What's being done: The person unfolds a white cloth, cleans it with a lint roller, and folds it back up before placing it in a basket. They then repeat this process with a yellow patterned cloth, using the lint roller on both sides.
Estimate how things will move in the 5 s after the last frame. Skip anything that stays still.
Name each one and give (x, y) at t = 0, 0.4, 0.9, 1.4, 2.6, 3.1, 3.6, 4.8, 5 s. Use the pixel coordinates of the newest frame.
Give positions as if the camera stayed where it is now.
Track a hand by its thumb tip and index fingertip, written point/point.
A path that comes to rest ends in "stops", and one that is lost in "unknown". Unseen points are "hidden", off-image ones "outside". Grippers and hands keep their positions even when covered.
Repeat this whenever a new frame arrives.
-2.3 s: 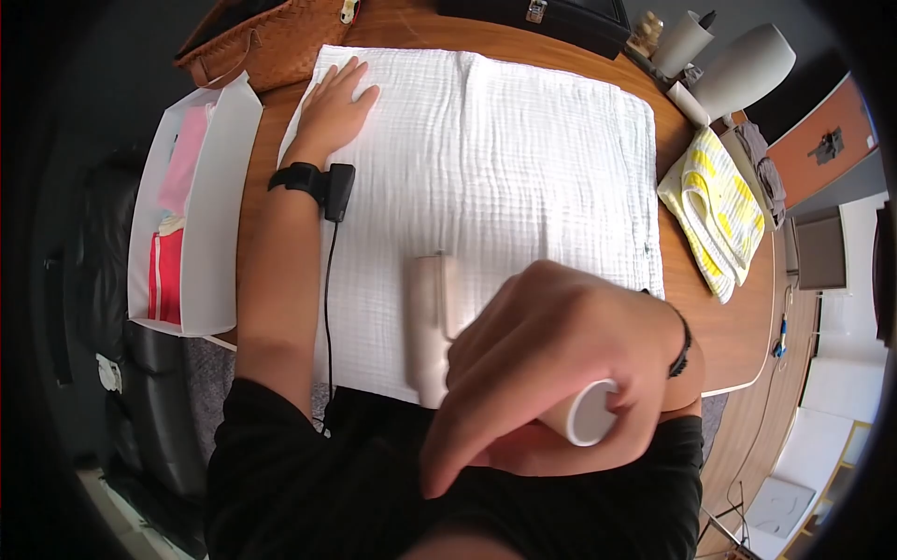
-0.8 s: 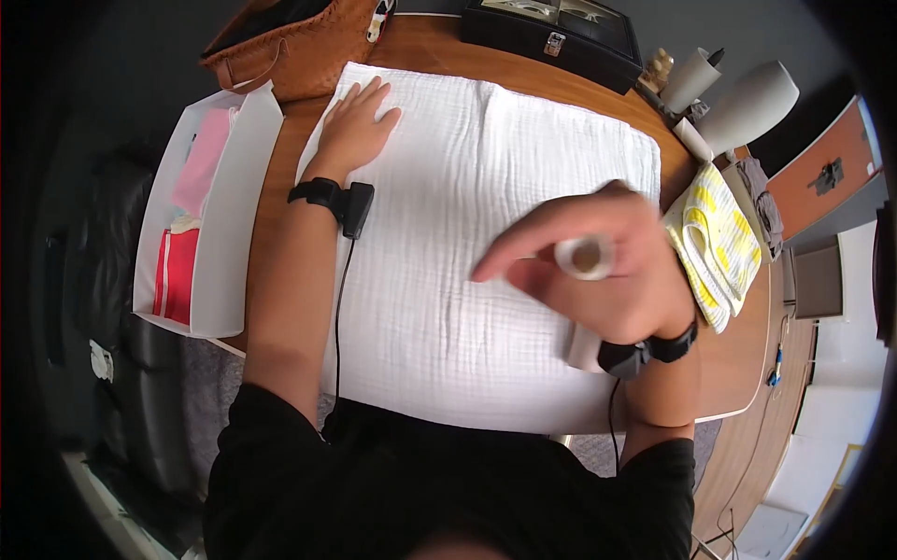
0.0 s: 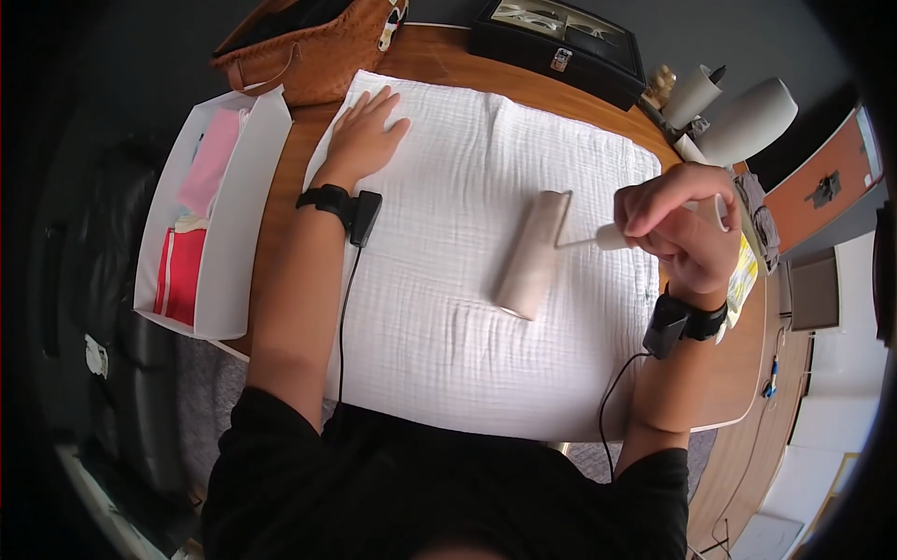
lint roller with white handle: (537, 253) (446, 201) (609, 276) (531, 248) (560, 250) (515, 227) (620, 276) (547, 219) (473, 159)
right hand: (649, 225)/(632, 219) (556, 212)/(536, 213) (671, 230)/(651, 231) (639, 216)/(636, 220) (651, 207)/(639, 208) (623, 204)/(600, 205) (647, 199)/(633, 206) (641, 167)/(625, 166) (563, 176)/(539, 175)

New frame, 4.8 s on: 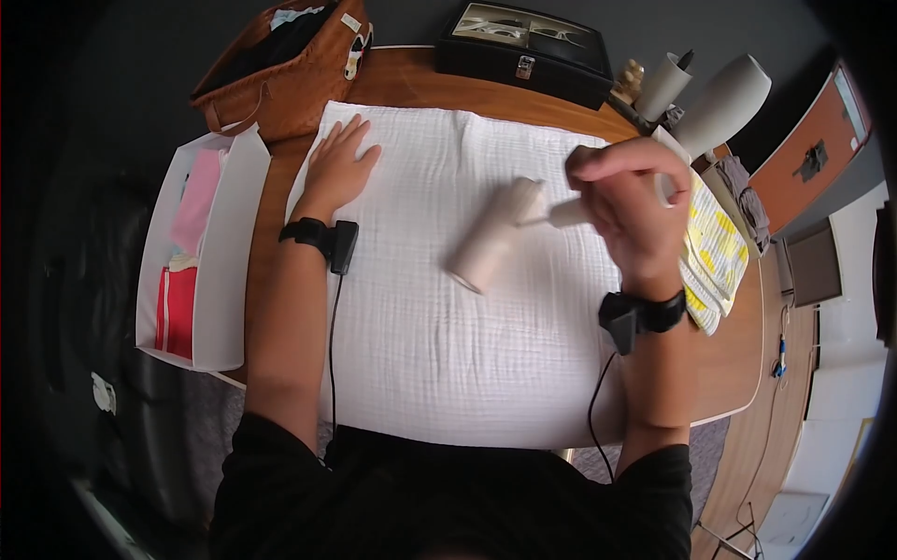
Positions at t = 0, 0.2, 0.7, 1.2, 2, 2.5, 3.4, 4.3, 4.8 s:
lint roller with white handle: (498, 234) (425, 184) (558, 286) (421, 161) (442, 166) (451, 159) (458, 140) (459, 117) (456, 153)
right hand: (590, 169)/(571, 171) (517, 188)/(490, 191) (610, 186)/(587, 188) (512, 178)/(486, 178) (533, 178)/(504, 175) (472, 240)/(447, 229) (526, 184)/(550, 145) unknown

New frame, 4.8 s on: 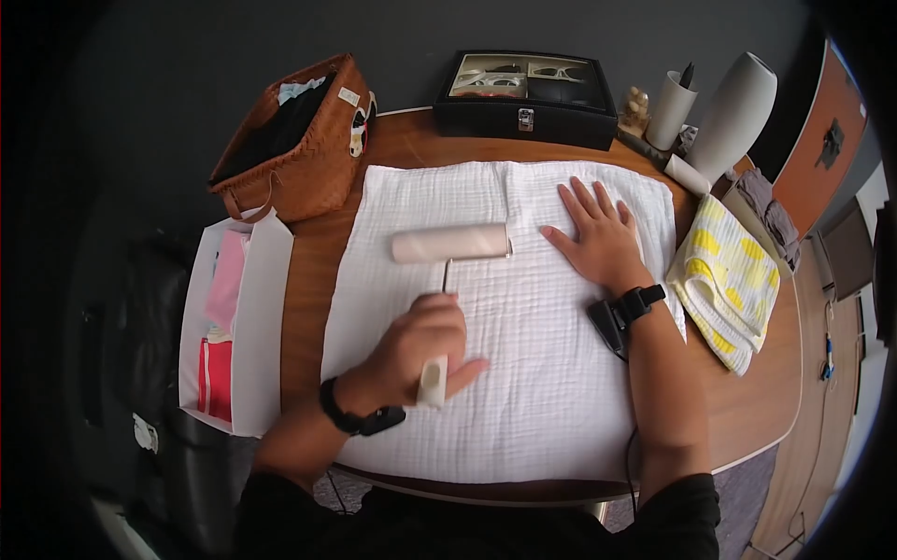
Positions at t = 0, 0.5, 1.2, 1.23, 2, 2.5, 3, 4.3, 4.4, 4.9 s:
lint roller with white handle: (450, 244) (432, 422) (461, 345) (459, 362) (478, 258) (469, 296) (429, 366) (411, 317) (414, 267) (412, 181)
left hand: (483, 366)/(443, 369) (446, 549)/(393, 547) (443, 449)/(409, 457) (438, 473)/(405, 481) (462, 319)/(429, 326) (452, 385)/(420, 397) (391, 464)/(356, 468) (377, 420)/(348, 425) (384, 352)/(360, 360) (405, 222)/(387, 233)

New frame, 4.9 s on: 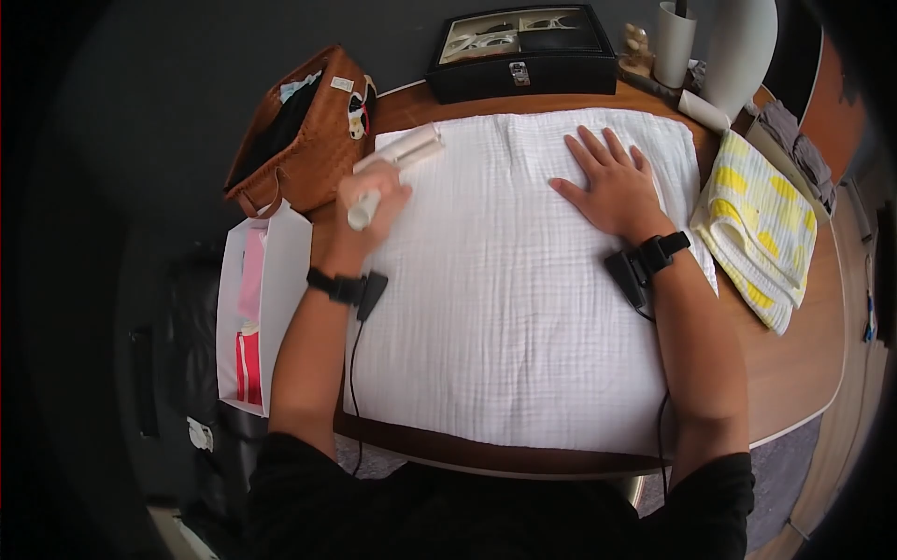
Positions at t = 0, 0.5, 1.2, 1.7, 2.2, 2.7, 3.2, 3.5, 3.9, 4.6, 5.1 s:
lint roller with white handle: (401, 151) (395, 369) (393, 396) (401, 421) (443, 371) (440, 428) (445, 365) (447, 423) (456, 351) (467, 381) (508, 402)
left hand: (401, 192)/(383, 206) (374, 482)/(340, 483) (356, 500)/(324, 496) (355, 519)/(324, 516) (395, 472)/(365, 474) (396, 531)/(362, 532) (415, 454)/(381, 462) (391, 520)/(362, 519) (424, 446)/(388, 447) (382, 481)/(340, 473) (492, 511)/(447, 519)

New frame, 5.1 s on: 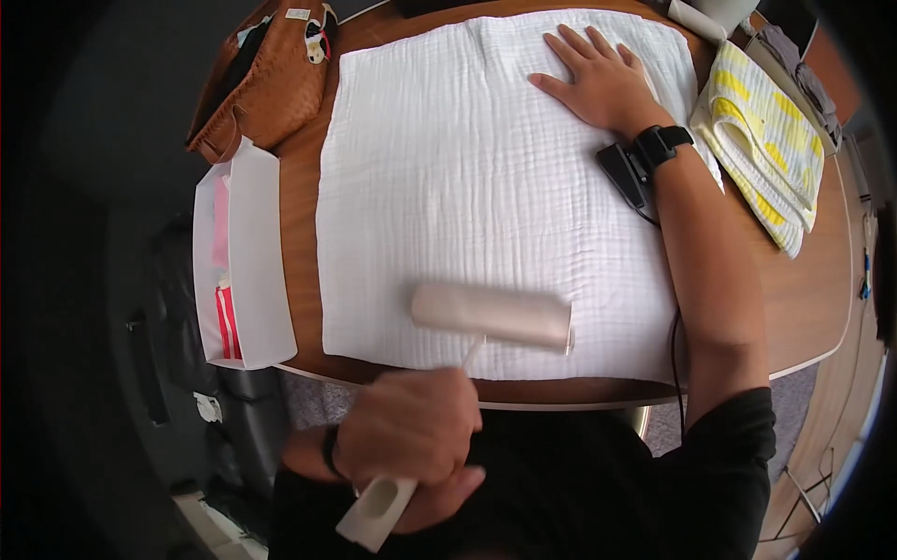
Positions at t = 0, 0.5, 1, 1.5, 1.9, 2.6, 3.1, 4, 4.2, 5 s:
lint roller with white handle: (491, 315) (502, 292) (488, 222) (529, 173) (418, 271) (492, 226) (553, 157) (524, 160) (410, 243) (349, 221)
left hand: (481, 459)/(426, 472) (502, 368)/(435, 321) (422, 87)/(446, 80) (353, 106)/(355, 87) (360, 110)/(362, 93) (369, 104)/(368, 93) (357, 103)/(355, 102) (357, 101)/(354, 102) (359, 103)/(356, 100) (367, 110)/(361, 99)
right hand: (539, 78)/(554, 34) (502, 62)/(505, 25) (418, 90)/(440, 96) outside/(592, 29) (458, 113)/(471, 143) (546, 52)/(536, 66) (604, 16)/(595, 33) (597, 8)/(588, 20) (476, 72)/(484, 101) (442, 185)/(441, 166)

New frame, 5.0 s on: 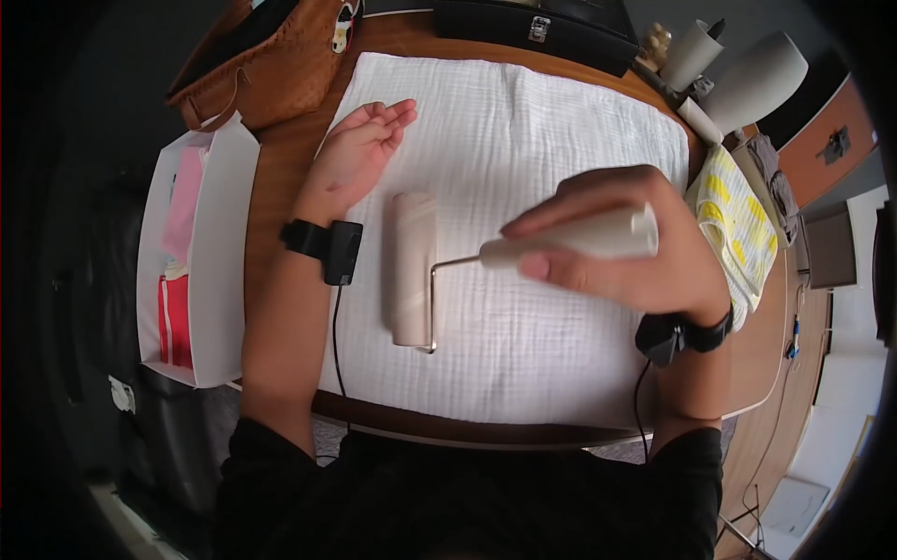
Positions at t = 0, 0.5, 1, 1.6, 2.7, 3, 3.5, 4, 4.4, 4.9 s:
lint roller with white handle: (415, 269) (578, 323) (412, 338) (543, 378) (611, 363) (454, 326) (615, 312) (526, 292) (496, 267) (570, 265)
left hand: (388, 124)/(386, 111) (395, 122)/(396, 109) (393, 119)/(393, 112) (389, 117)/(389, 116) (390, 116)/(399, 111) (380, 111)/(393, 108) (380, 111)/(388, 103) (377, 110)/(387, 105) (369, 102)/(387, 106) (377, 107)/(391, 110)
right hand: (540, 262)/(528, 238) (643, 339)/(648, 300) (534, 401)/(519, 370) (586, 449)/(577, 411) (619, 445)/(602, 416) (567, 394)/(554, 362) (727, 317)/(710, 301) (631, 349)/(628, 304) (640, 284)/(624, 261) (700, 263)/(687, 243)

